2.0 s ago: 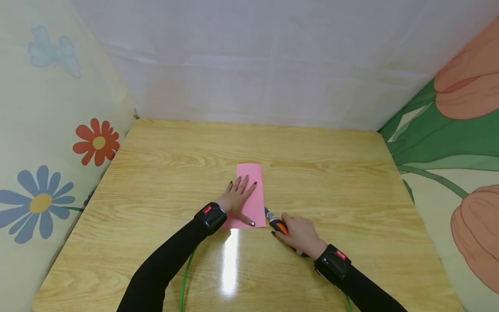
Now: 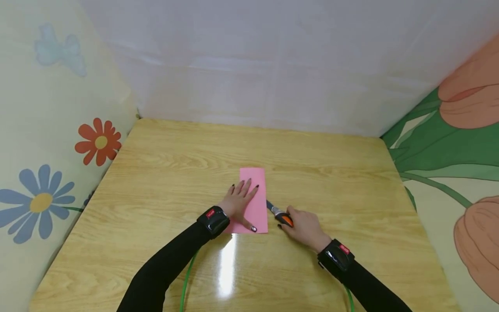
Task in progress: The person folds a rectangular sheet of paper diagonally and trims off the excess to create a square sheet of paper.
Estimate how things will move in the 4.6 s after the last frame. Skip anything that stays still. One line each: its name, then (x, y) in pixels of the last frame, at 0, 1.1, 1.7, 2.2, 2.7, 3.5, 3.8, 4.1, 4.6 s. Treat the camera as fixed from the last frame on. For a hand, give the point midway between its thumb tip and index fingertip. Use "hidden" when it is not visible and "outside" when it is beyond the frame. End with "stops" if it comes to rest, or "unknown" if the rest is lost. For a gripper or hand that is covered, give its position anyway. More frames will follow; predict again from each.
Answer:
black and orange utility knife: (285, 219) (286, 209) (285, 204) (284, 202) (285, 199) (286, 195) (288, 194) (285, 192) (291, 189)
right hand: (277, 223) (278, 212) (276, 207) (276, 206) (278, 204) (277, 198) (279, 197) (278, 195) (284, 192)

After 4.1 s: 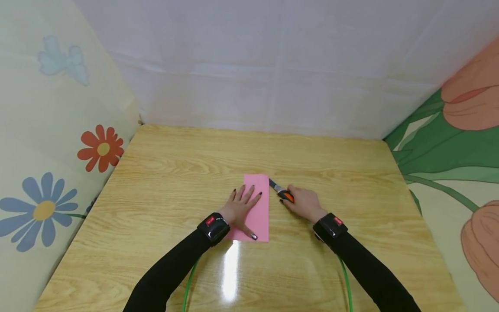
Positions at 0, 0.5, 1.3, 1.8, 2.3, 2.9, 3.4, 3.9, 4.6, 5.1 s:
black and orange utility knife: (288, 196) (293, 193) (337, 202) stops
pink paper sheet with diagonal crease: (238, 234) (238, 234) (238, 234) (238, 234) (238, 234) (238, 234) (238, 234) (247, 225) (246, 223) (247, 219)
pink rectangular paper strip: (257, 208) (257, 208) (257, 208) (257, 208) (257, 208) (257, 208) (259, 203) (296, 192) (304, 202) (300, 197)
right hand: (280, 199) (287, 196) (332, 200) (278, 204) (249, 232) (249, 231) (261, 225) (311, 209) (308, 227) (285, 226)

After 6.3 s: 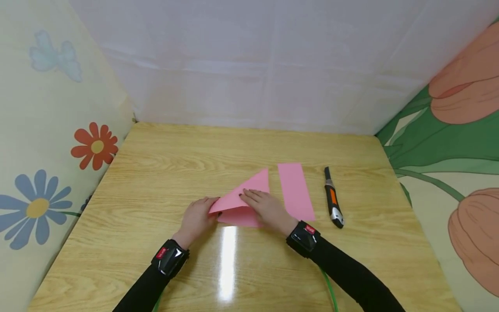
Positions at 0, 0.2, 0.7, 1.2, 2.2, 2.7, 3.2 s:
left hand: (211, 207) (206, 201) (207, 191) (212, 208) (210, 215) stops
right hand: (240, 202) (243, 197) (247, 201) (253, 216) (254, 220) (219, 233) (220, 224)

